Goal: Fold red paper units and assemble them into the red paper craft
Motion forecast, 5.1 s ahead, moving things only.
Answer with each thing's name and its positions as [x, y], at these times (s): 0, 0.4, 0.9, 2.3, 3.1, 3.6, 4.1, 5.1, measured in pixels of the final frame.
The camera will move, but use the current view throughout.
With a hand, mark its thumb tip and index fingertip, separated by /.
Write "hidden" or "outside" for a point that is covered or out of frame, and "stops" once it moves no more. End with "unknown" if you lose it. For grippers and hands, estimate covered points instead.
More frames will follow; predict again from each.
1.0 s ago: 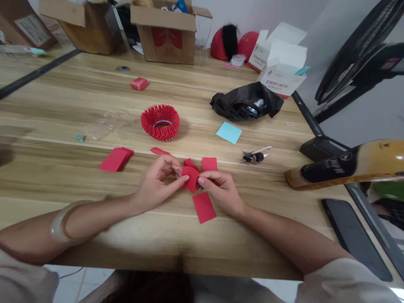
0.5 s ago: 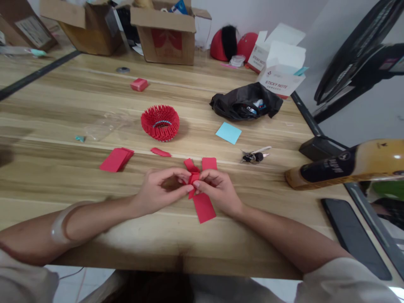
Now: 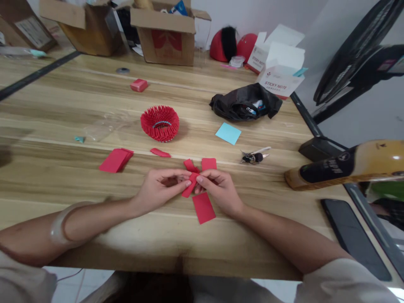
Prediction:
red paper slip: [191, 184] [190, 184] [190, 184] [199, 178] [201, 177] [199, 186] [183, 179] [186, 167]
red paper slip: [204, 208] [204, 208] [204, 208] [204, 208] [204, 208] [204, 208] [204, 208] [200, 197]
left hand: [189, 184]/[194, 178] [189, 184]/[195, 177] [189, 182]/[194, 179] [189, 183]/[193, 183] [189, 183]/[191, 184] [191, 189]/[194, 181] [187, 182]/[190, 183] [193, 198]/[192, 200]
right hand: [197, 178]/[194, 184] [196, 177]/[195, 184] [197, 177]/[197, 182] [194, 181]/[195, 191] [193, 182]/[193, 189] [190, 193]/[189, 198] [194, 185]/[195, 190] [188, 210]/[202, 196]

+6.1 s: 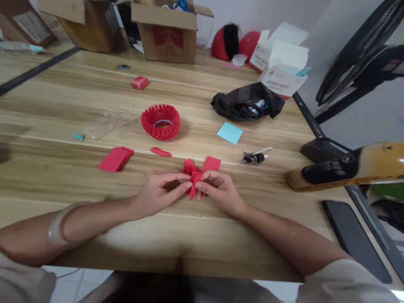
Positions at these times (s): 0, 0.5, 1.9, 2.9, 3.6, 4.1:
right hand: [195, 185]/[200, 189] [199, 179]/[199, 187] [189, 192]/[193, 199] [195, 192]/[192, 194] [197, 186]/[198, 185] [196, 187]/[200, 186]

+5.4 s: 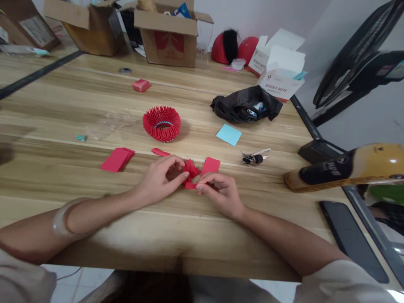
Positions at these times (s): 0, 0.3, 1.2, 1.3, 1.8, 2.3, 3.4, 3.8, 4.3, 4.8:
red paper slip: [191, 185] [193, 183] [195, 181] [194, 182] [191, 193] [191, 194] [193, 187] [194, 184] stops
left hand: [186, 175]/[184, 171] [182, 173]/[181, 170] [188, 181]/[186, 180] [189, 182]/[188, 181] [191, 187]/[188, 190] [189, 188]/[186, 195] [189, 187]/[193, 187] stops
right hand: [197, 188]/[199, 189] [199, 183]/[202, 187] [197, 185]/[198, 187] [197, 186]/[198, 187] [192, 195]/[191, 189] [192, 196]/[189, 189] [193, 193]/[195, 189] [195, 188]/[201, 185] stops

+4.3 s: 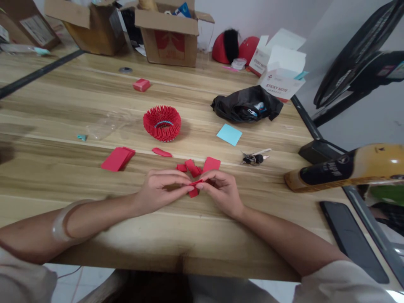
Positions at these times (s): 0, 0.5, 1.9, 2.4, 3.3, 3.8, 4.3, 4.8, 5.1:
red paper slip: [195, 183] [195, 184] [195, 182] [195, 188] [191, 195] [190, 199] stops
left hand: [192, 188]/[193, 187] [191, 186]/[193, 187] [191, 186]/[191, 189] [191, 187]/[193, 190] [192, 192]/[192, 194] [189, 192]/[193, 193] [189, 193]/[190, 198] stops
right hand: [197, 187]/[200, 186] [196, 188]/[200, 186] [200, 184]/[200, 185] [197, 190]/[197, 187] [196, 192]/[196, 190] [193, 199]/[193, 195] [192, 199]/[191, 197] stops

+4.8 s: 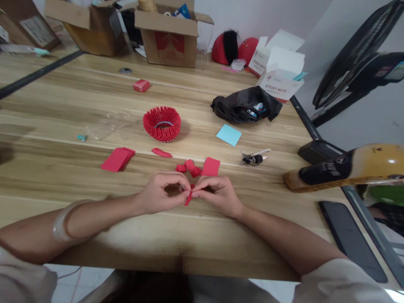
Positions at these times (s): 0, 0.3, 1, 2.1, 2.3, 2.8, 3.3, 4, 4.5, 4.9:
red paper slip: [181, 168] [181, 168] [181, 168] [181, 168] [181, 168] [181, 168] [180, 167] [180, 165] [178, 165] [175, 152]
red paper slip: [189, 198] [188, 198] [194, 187] [194, 184] [194, 184] [195, 185] [193, 190] [193, 184] [191, 187] [189, 182]
left hand: [190, 192]/[191, 197] [189, 193]/[189, 199] [192, 188]/[192, 190] [190, 186]/[192, 188] [190, 186]/[192, 188] [191, 187]/[190, 190] [189, 188]/[193, 188] [190, 187]/[194, 187] [190, 195]/[195, 194] [183, 178]/[191, 172]
right hand: [192, 198]/[192, 196] [191, 199]/[191, 198] [197, 189]/[197, 189] [197, 189]/[197, 186] [197, 189]/[197, 186] [198, 186]/[197, 187] [203, 180]/[201, 171] [205, 174]/[201, 168] [207, 174]/[203, 176] [213, 172]/[202, 170]

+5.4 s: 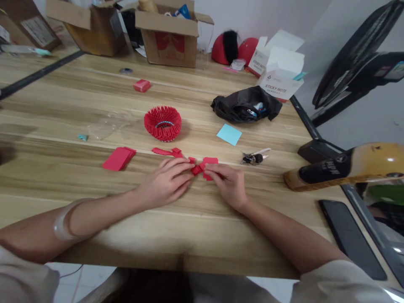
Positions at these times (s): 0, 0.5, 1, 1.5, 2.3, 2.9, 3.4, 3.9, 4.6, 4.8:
red paper slip: [187, 173] [184, 164] stops
red paper slip: [210, 167] [198, 190] [195, 180] stops
left hand: [188, 183]/[196, 178] [193, 196]/[197, 180] [191, 182]/[192, 181] [192, 183]/[189, 190] [191, 181]/[193, 179] stops
right hand: [207, 172]/[202, 171] [206, 186]/[198, 181] [198, 186]/[200, 188] [196, 189]/[196, 182] [199, 179]/[195, 185] [200, 178]/[196, 185] [199, 178]/[197, 185] [199, 178]/[196, 184] [197, 180]/[196, 188] [198, 179]/[200, 188]

